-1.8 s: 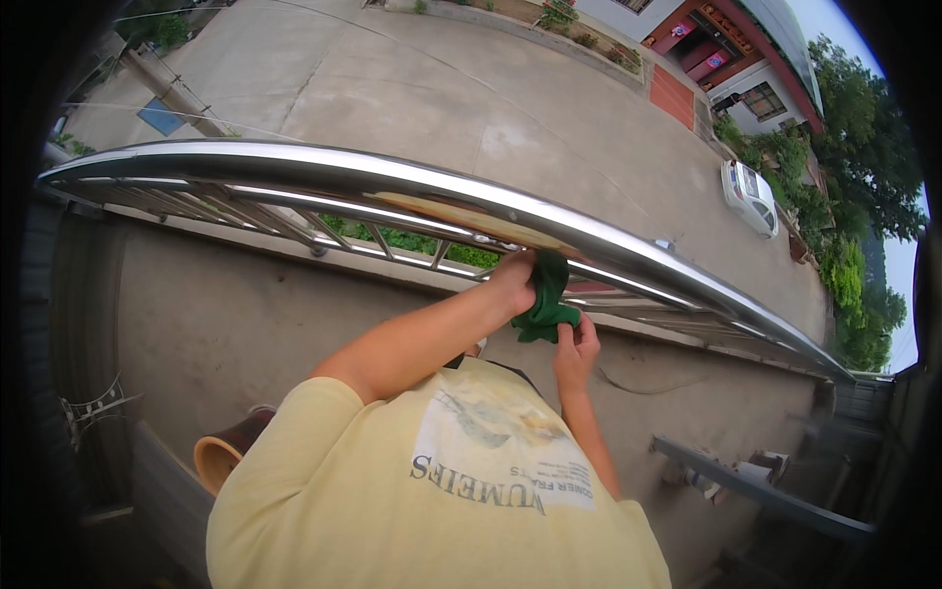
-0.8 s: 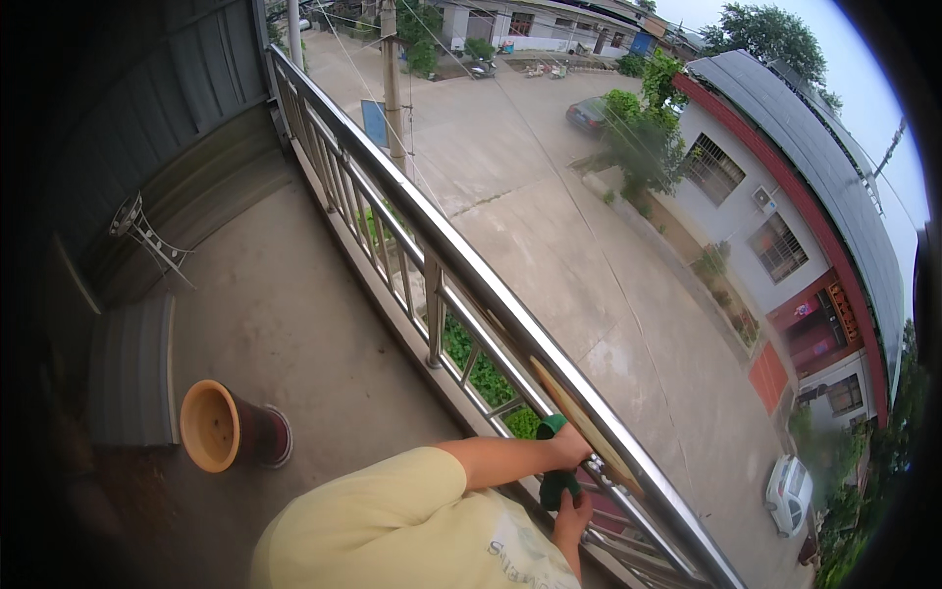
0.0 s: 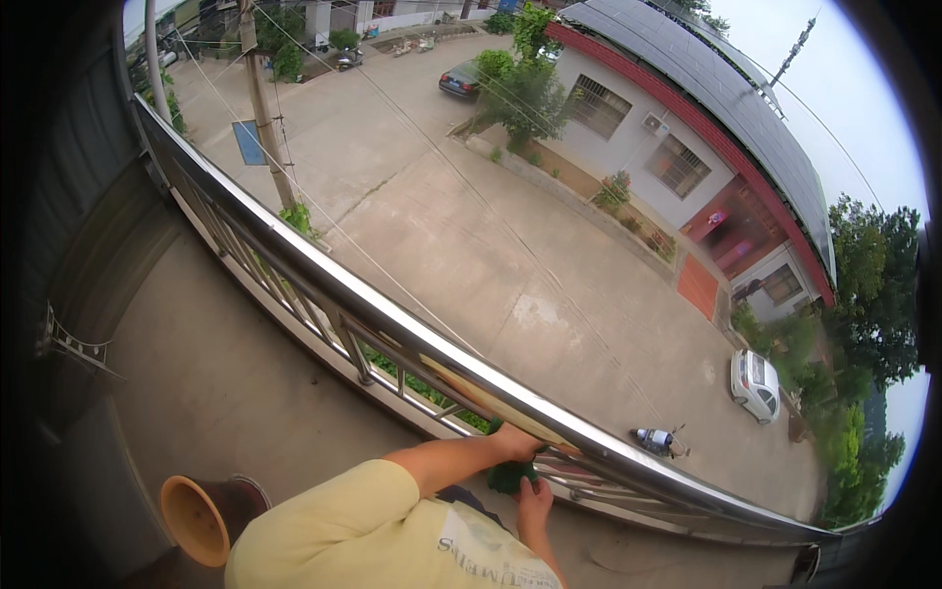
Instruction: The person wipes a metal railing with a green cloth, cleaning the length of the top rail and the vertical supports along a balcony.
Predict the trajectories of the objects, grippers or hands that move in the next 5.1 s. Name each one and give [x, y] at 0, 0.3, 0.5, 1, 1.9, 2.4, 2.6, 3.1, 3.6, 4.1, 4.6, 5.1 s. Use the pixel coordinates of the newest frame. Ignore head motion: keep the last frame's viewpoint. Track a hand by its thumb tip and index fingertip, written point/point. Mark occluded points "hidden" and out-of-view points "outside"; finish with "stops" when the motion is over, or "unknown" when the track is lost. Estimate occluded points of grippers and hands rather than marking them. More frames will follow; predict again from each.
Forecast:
green cloth: [509, 476] [488, 464] [473, 453] [449, 427] [372, 373] [405, 387] [394, 379] [395, 372] [391, 376] [398, 377] [402, 391] [405, 390]
left hand: [532, 452]/[554, 439] [520, 436]/[522, 430] [489, 432]/[505, 421] [446, 407]/[473, 386] [367, 347]/[376, 340] [381, 349]/[401, 334] [360, 327]/[373, 316] [362, 314]/[373, 300] [362, 313]/[371, 297] [389, 357]/[398, 343] [397, 367]/[411, 348] [396, 358]/[409, 351]
right hand: [523, 479]/[526, 476] [488, 461]/[493, 457] [480, 458]/[486, 455] [450, 450]/[459, 444] [372, 396]/[375, 394] [414, 439]/[427, 436] [400, 430]/[413, 423] [396, 425]/[406, 422] [397, 426]/[406, 425] stops

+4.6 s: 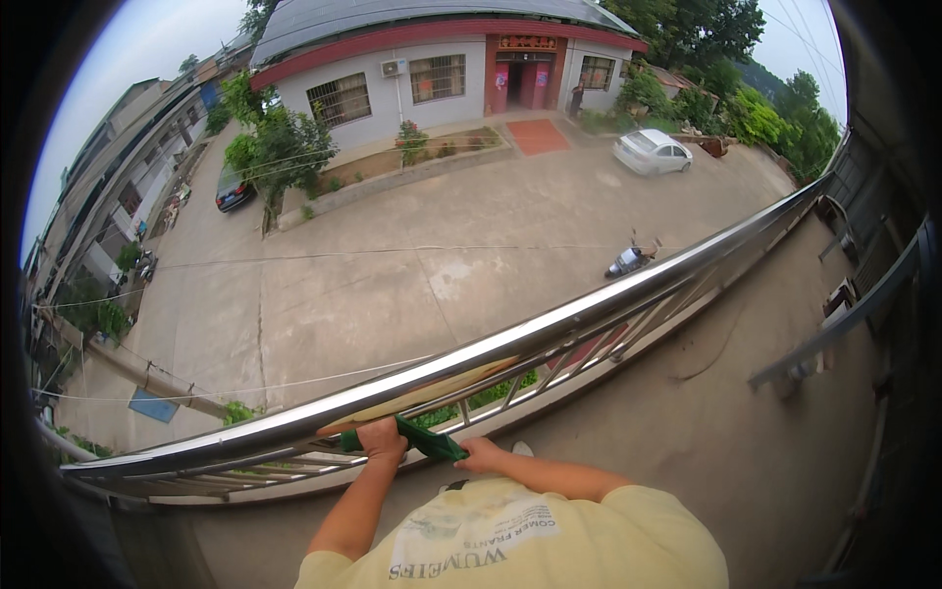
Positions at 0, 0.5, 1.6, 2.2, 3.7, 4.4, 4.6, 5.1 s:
green cloth: [419, 437] [420, 435] [409, 435] [460, 415] [449, 417] [475, 409] [479, 413] [534, 401]
left hand: [397, 428]/[389, 406] [390, 423]/[392, 409] [386, 432]/[384, 405] [440, 411]/[447, 396] [431, 417]/[427, 393] [459, 403]/[461, 381] [467, 401]/[467, 379] [532, 380]/[538, 357]
right hand: [453, 466]/[460, 458] [451, 460]/[458, 452] [460, 460]/[466, 453] [479, 441]/[485, 436] [475, 451]/[480, 444] [488, 447]/[494, 440] [490, 447]/[495, 440] [528, 435]/[535, 427]

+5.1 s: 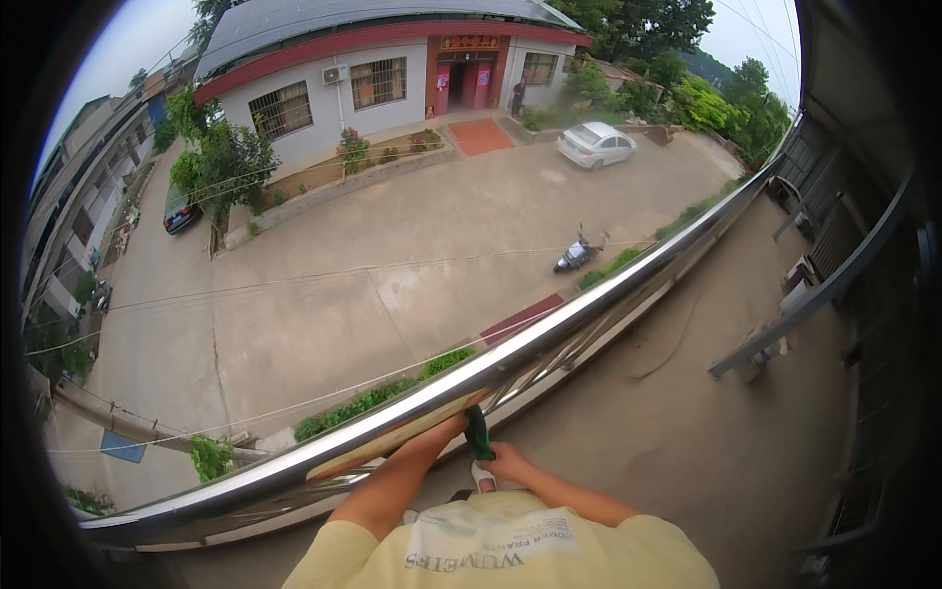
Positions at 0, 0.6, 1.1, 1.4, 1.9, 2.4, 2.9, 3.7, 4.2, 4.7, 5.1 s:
green cloth: [477, 431] [414, 456] [384, 491] [382, 511] [365, 528] [318, 537] [298, 502] [275, 515] [263, 516] [234, 526] [214, 532]
left hand: [470, 413]/[474, 387] [378, 451]/[383, 427] [357, 507]/[357, 486] [356, 524]/[353, 510] [360, 548]/[351, 533] [268, 558]/[255, 542] [141, 509]/[135, 503] [145, 505]/[143, 498] [117, 522]/[112, 516] stops
right hand: [476, 465]/[483, 455] [443, 483]/[449, 474] [417, 486]/[422, 478] [408, 490]/[411, 484] [382, 535]/[362, 511] [312, 540]/[302, 532] [297, 486]/[298, 480] [277, 484]/[274, 483] [259, 491]/[263, 490] [231, 505]/[238, 502] [205, 511]/[213, 510]

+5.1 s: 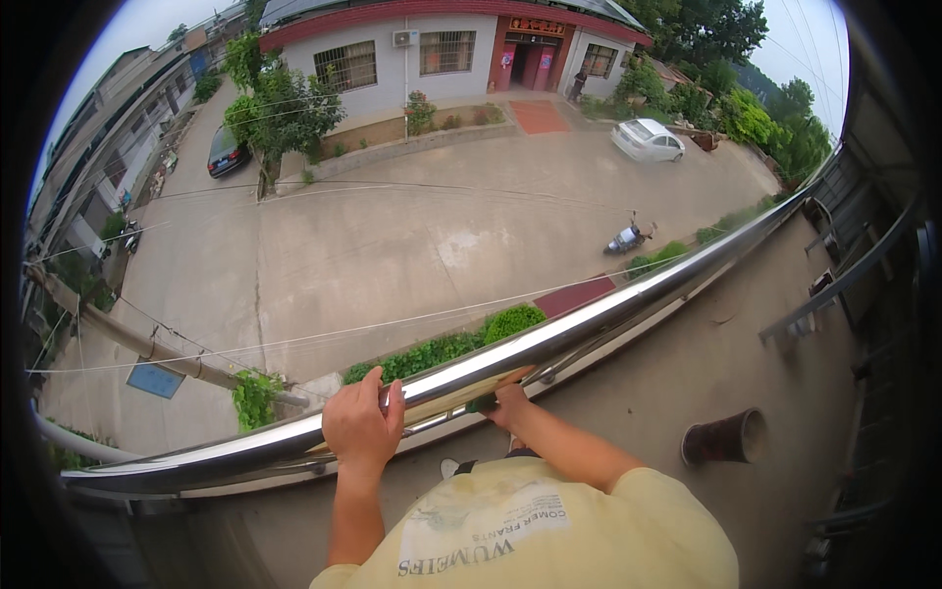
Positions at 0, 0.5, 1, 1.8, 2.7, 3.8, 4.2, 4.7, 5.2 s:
green cloth: [483, 403] [521, 385] [528, 385] [579, 375] [581, 364] [461, 417] [451, 460] [430, 410] [452, 434]
left hand: [393, 387]/[379, 375] [376, 387]/[370, 377] [365, 396]/[359, 387] [362, 399]/[357, 392] [364, 387]/[361, 381] [381, 383]/[378, 382] [380, 388]/[375, 386] [289, 412]/[289, 403] [291, 417]/[292, 418]
right hand: [485, 373]/[485, 375] [547, 344]/[538, 345] [536, 349]/[527, 348] [591, 359]/[580, 356] [608, 326]/[600, 325] [460, 406]/[456, 399] [455, 466]/[449, 450] [439, 375]/[450, 367] [452, 415]/[457, 406]

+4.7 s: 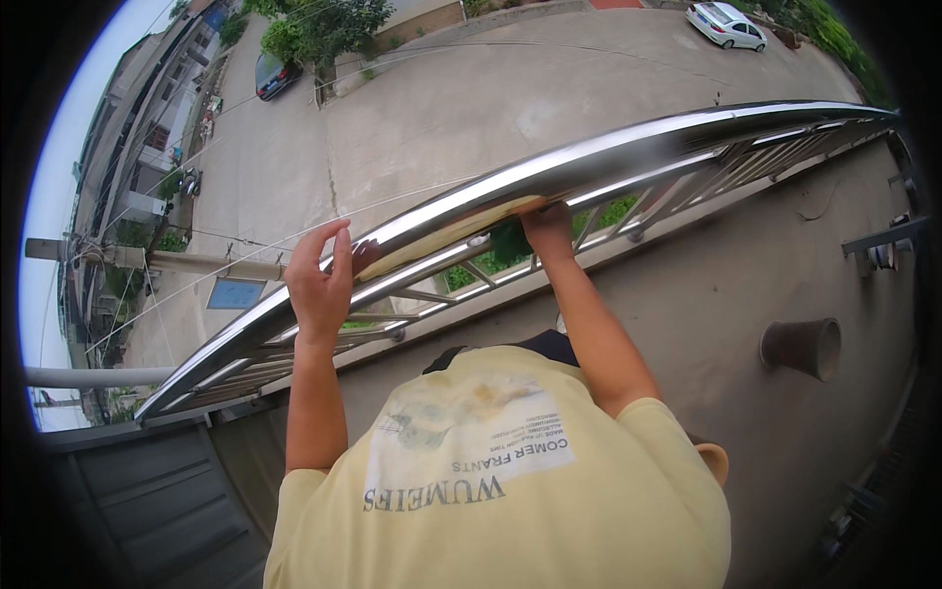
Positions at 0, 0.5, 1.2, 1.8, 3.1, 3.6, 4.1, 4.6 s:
green cloth: [511, 240] [535, 270] [499, 273] [512, 249] [503, 262] [465, 302] [516, 249] [485, 286]
left hand: [348, 234]/[349, 226] [351, 244]/[354, 246] stops
right hand: [519, 199]/[532, 193] [535, 246]/[541, 238] [518, 246]/[513, 244] [514, 276]/[519, 247] [511, 288]/[511, 254] [478, 295]/[476, 279] [524, 266]/[527, 241] [486, 300]/[492, 276]

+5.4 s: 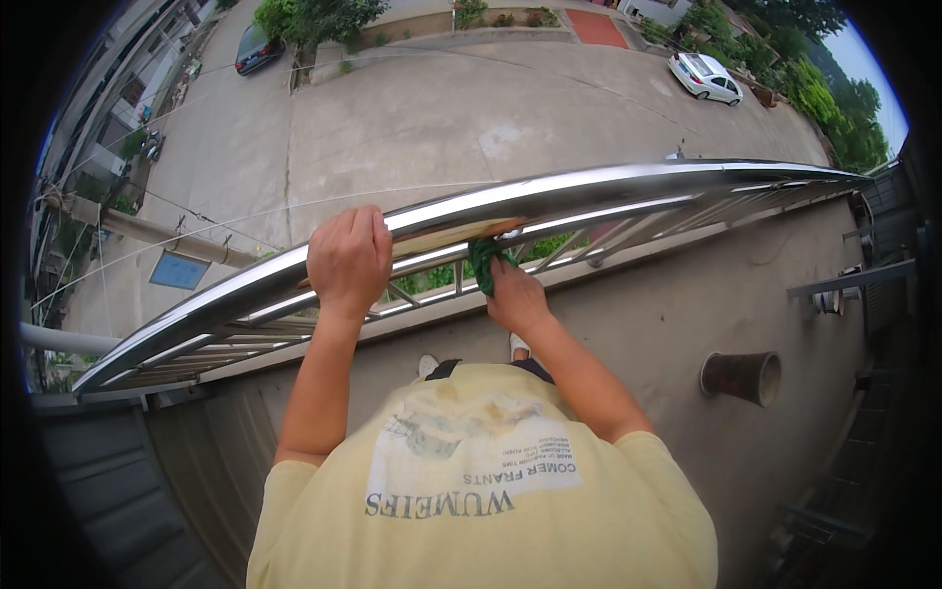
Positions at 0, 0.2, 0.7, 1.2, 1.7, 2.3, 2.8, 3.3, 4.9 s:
green cloth: [484, 261] [477, 264] [462, 273] [461, 259] [585, 277] [526, 256] [508, 257] [479, 282] [460, 274]
left hand: [379, 217]/[378, 221] [380, 216]/[378, 221] [377, 218]/[378, 218] [379, 217]/[378, 221] [379, 217]/[380, 217] [381, 221]/[382, 215] [219, 255]/[224, 248] [233, 252]/[237, 255] [178, 289]/[184, 286]
right hand: [489, 292]/[493, 261] [477, 285]/[485, 256] [469, 298]/[470, 262] [470, 286]/[469, 255] [584, 274]/[589, 260] [522, 262]/[526, 249] [531, 241]/[514, 229] [494, 270]/[484, 264] [473, 265]/[472, 257]

